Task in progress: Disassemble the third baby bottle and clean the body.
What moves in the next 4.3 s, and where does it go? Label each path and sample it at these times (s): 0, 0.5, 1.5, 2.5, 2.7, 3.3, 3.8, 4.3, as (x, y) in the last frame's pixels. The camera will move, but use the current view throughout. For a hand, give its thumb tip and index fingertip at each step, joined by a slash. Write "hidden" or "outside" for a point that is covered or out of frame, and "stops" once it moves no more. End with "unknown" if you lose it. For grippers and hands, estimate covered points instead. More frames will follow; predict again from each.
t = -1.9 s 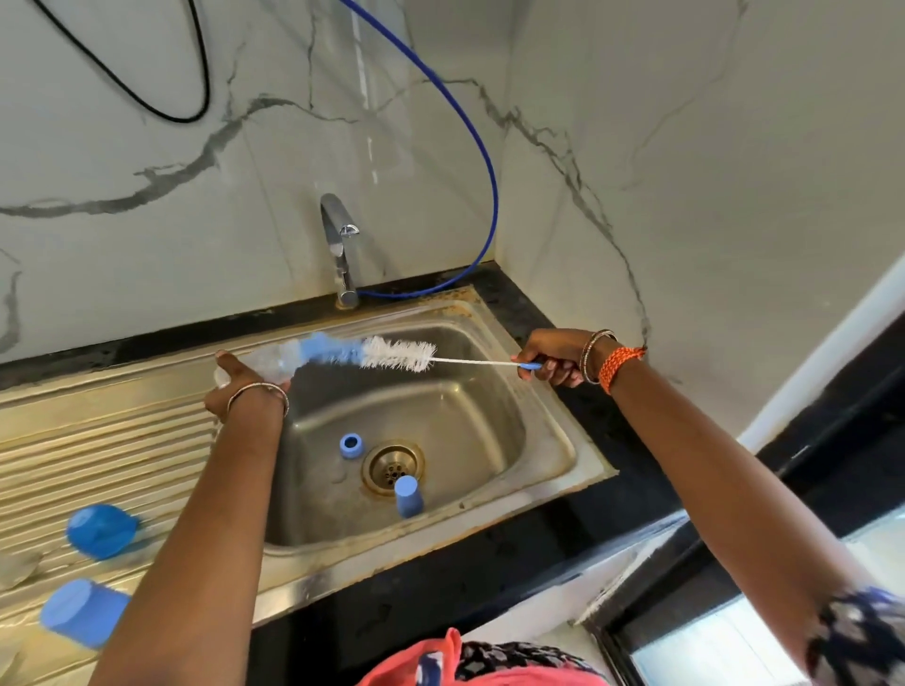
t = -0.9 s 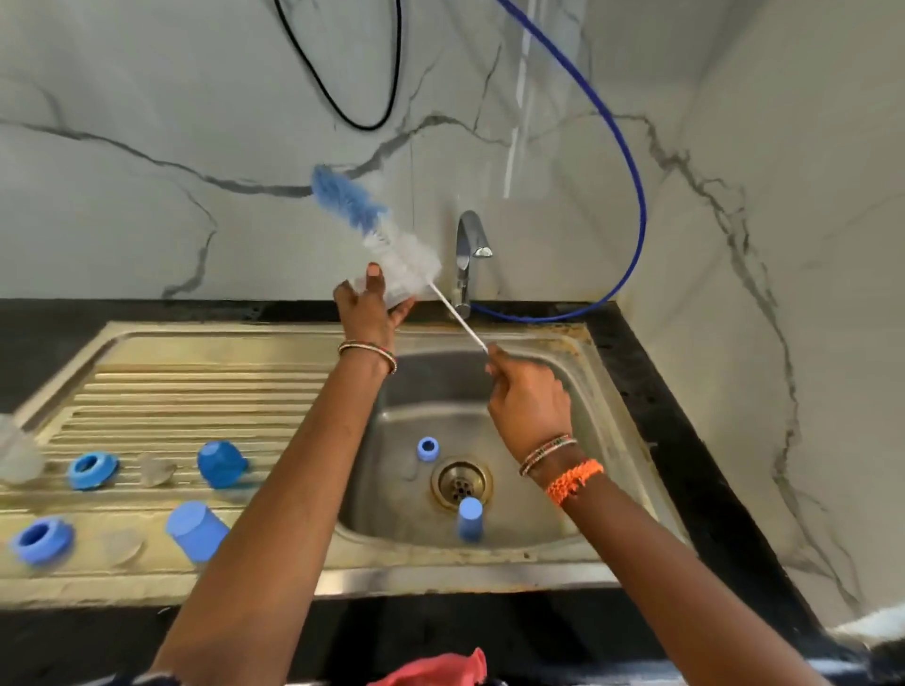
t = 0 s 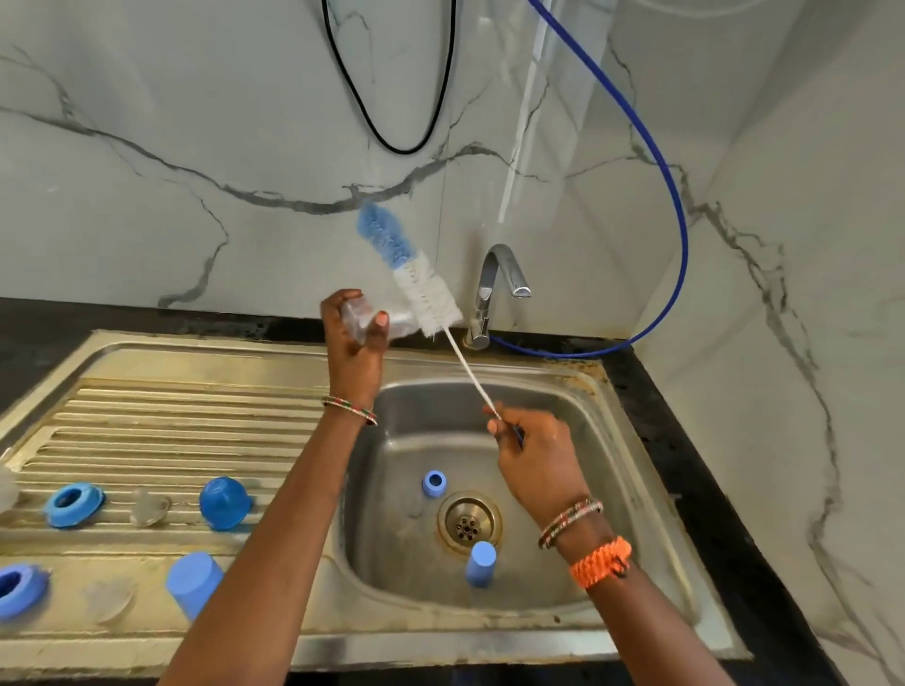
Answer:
blue and white bottle brush: (434, 307) (469, 292) (469, 301) (475, 350) (482, 314) (476, 339) (460, 350) (469, 350)
small clear baby bottle body: (379, 320) (403, 278) (426, 324) (401, 325) (433, 336) (423, 349) (421, 342) (428, 346)
left hand: (392, 312)/(363, 295) (415, 276)/(389, 256) (433, 304)/(400, 303) (376, 303)/(393, 325) (430, 324)/(413, 326) (411, 364)/(404, 344) (426, 348)/(401, 341) (423, 356)/(409, 338)
right hand: (496, 422)/(484, 414) (518, 416)/(505, 407) (517, 412)/(507, 393) (537, 498)/(534, 450) (533, 427)/(529, 399) (517, 446)/(492, 436) (496, 460)/(471, 449) (499, 451)/(473, 442)

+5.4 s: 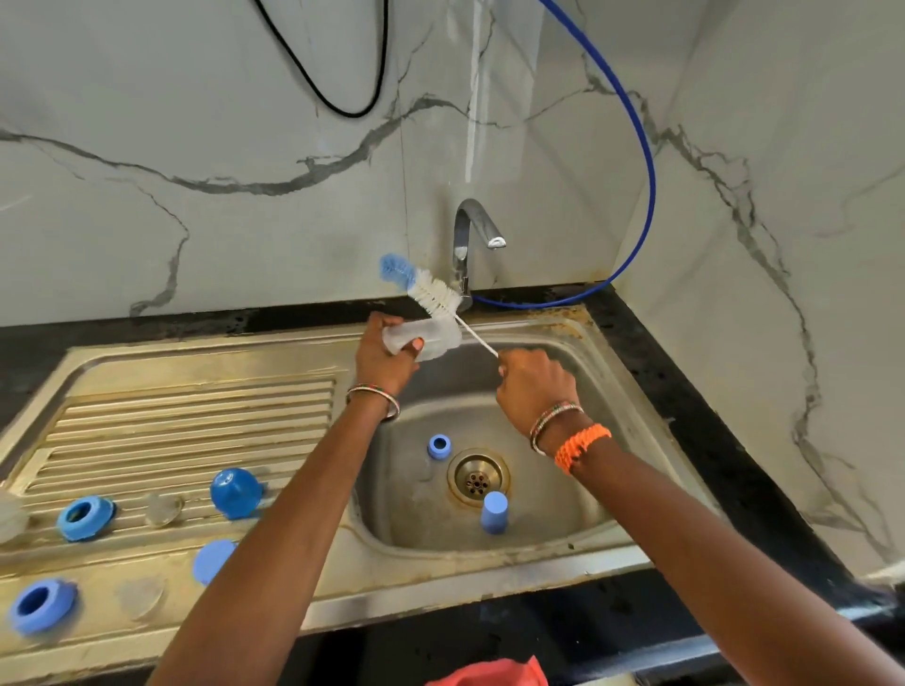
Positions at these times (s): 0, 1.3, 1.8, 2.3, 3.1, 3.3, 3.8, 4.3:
blue and white bottle brush: (443, 303) (460, 302) (422, 301) (409, 296) (441, 305) (441, 329) (458, 335) (665, 382)
small clear baby bottle body: (421, 338) (419, 326) (397, 336) (419, 335) (432, 351) (385, 338) (416, 350) (547, 401)
left hand: (417, 341)/(399, 327) (412, 337)/(400, 303) (386, 325)/(389, 336) (406, 331)/(406, 342) (421, 343)/(409, 346) (384, 332)/(367, 328) (410, 372)/(398, 337) (542, 406)/(528, 394)
right hand: (507, 375)/(503, 366) (515, 286)/(516, 278) (499, 358)/(492, 344) (504, 372)/(485, 327) (530, 384)/(513, 340) (540, 405)/(515, 360) (538, 393)/(528, 380) (745, 495)/(733, 453)

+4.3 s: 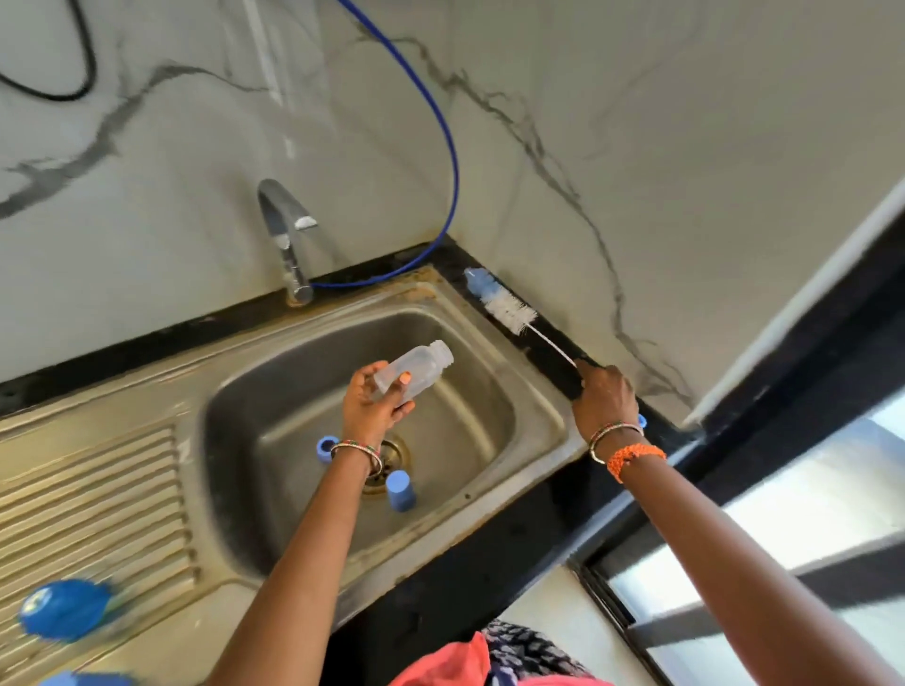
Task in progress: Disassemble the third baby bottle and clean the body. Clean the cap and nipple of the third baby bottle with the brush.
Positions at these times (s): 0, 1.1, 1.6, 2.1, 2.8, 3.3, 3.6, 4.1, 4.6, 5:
blue and white bottle brush: (516, 317) (527, 323) (527, 323) (527, 323) (529, 324) (468, 394) (397, 393) (348, 377) (291, 345) (295, 366)
small clear baby bottle body: (414, 369) hidden (333, 517) stops
small blue bottle collar ring: (327, 448) (327, 448) (324, 440) (319, 394) (487, 355) (399, 394) (296, 396) (241, 386) (181, 371) (173, 373)
left hand: (407, 377)/(391, 369) (247, 481)/(240, 460) (265, 445)/(265, 432) (305, 420)/(314, 415) (481, 348)/(488, 355) (386, 383)/(404, 392) (281, 383)/(297, 389) (227, 373)/(244, 382) (161, 365)/(183, 366) (149, 368)/(172, 365)
right hand: (592, 394)/(577, 362) (330, 537)/(307, 523) (339, 433)/(313, 424) (318, 405)/(327, 382) (582, 392)/(599, 386) (578, 410)/(574, 412) (515, 415)/(515, 417) (475, 365)/(462, 371) (433, 334)/(442, 325) (429, 349)/(433, 356)

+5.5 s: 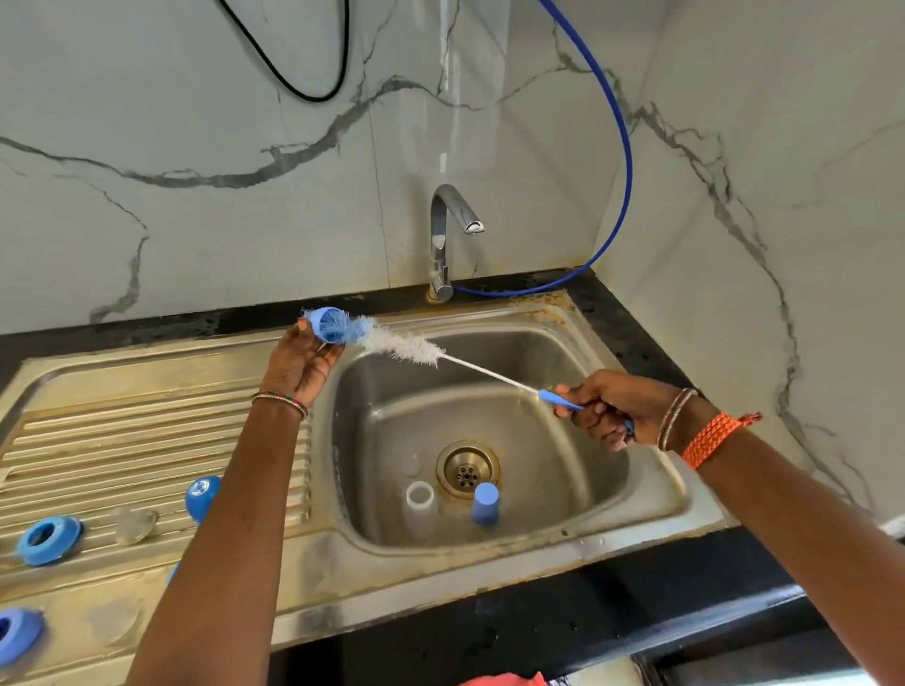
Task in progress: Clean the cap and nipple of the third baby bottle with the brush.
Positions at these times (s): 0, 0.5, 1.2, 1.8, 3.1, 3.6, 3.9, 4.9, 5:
blue and white bottle brush: (417, 349) (420, 347) (425, 337) (426, 331) (458, 281) (422, 338) stops
small blue bottle collar ring: (327, 325) (332, 345) (334, 327) (302, 317) (320, 320) (314, 321) (313, 320) (324, 335) (324, 332)
left hand: (315, 316)/(326, 314) (320, 330)/(331, 344) (342, 316)/(343, 321) (293, 314)/(300, 314) (315, 313)/(316, 314) (301, 311)/(318, 313) (305, 317)/(317, 312) (314, 332)/(321, 319) (312, 331)/(319, 315)
right hand: (560, 385)/(559, 409) (571, 338)/(553, 329) (580, 341)/(572, 330) (569, 373)/(564, 386) (573, 350)/(576, 388) (574, 360)/(572, 347) (568, 361)/(577, 398) (575, 335)/(570, 333) (559, 361)/(567, 384)

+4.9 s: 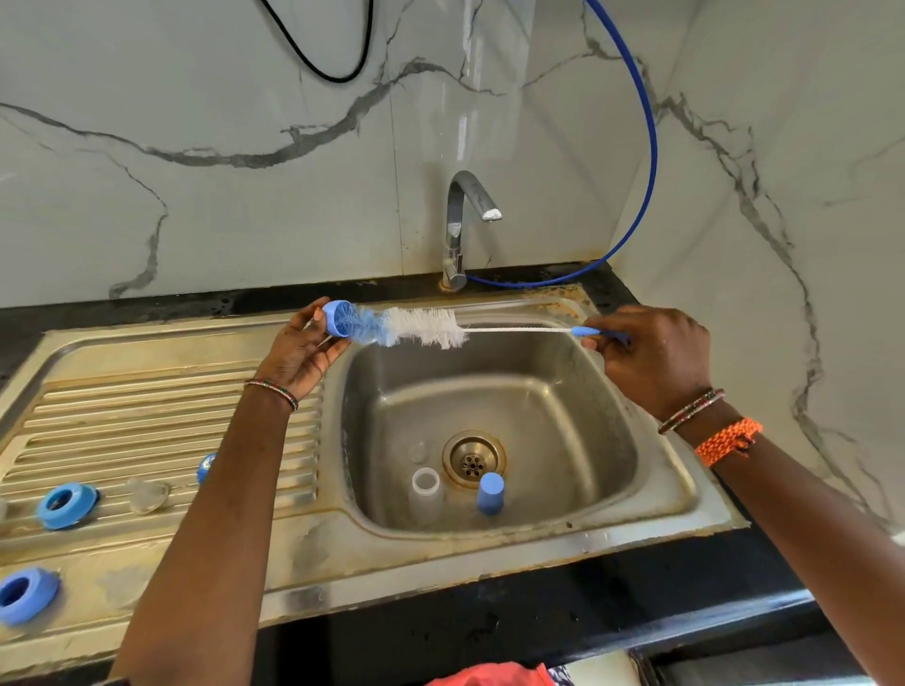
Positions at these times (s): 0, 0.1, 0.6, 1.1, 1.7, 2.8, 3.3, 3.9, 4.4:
left hand: (327, 314)/(334, 302) (325, 314)/(333, 299) (348, 306)/(356, 320) (340, 293)/(354, 297) (335, 301)/(340, 300) (325, 301)/(331, 302) (336, 302)/(348, 302) (320, 296)/(337, 293) (328, 299)/(342, 293)
right hand: (590, 328)/(584, 327) (572, 355)/(579, 378) (593, 352)/(588, 339) (574, 368)/(575, 367) (566, 375)/(563, 369) (567, 359)/(576, 359) (569, 345)/(570, 348) (563, 372)/(566, 397) (565, 373)/(567, 397)

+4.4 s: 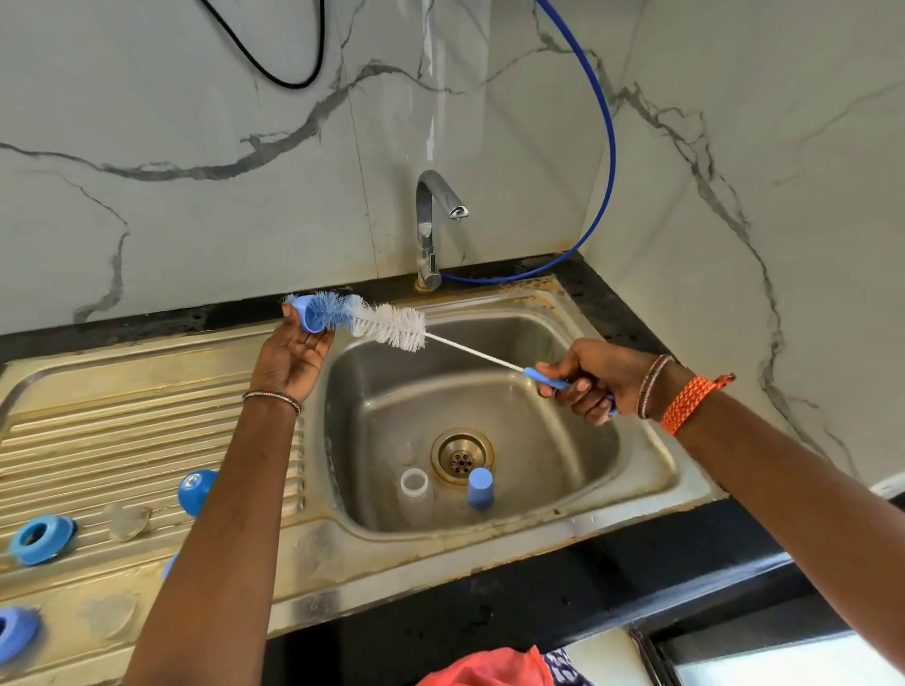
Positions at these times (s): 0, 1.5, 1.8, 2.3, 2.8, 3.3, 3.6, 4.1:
blue and white bottle brush: (400, 327) (644, 341) (644, 341) (644, 341) (644, 341) (644, 341) (640, 341) (609, 375)
small blue bottle collar ring: (308, 314) (420, 398) (394, 404) (394, 421) stops
small clear bottle nipple: (404, 450) (404, 450) (396, 438) (384, 418) (371, 399) (526, 366) (600, 378) (554, 373)
left hand: (298, 307)/(314, 300) (428, 399)/(417, 381) (397, 405)/(394, 393) (391, 429)/(390, 395) (379, 395)/(387, 404) (532, 367)/(518, 364) (605, 385)/(607, 381) (552, 377)/(550, 364)
right hand: (541, 363)/(544, 386) (524, 390)/(519, 376) (444, 410)/(435, 406) (423, 435)/(412, 426) (429, 385)/(426, 385) (598, 388)/(598, 368) (720, 417)/(722, 414) (760, 392)/(738, 378)

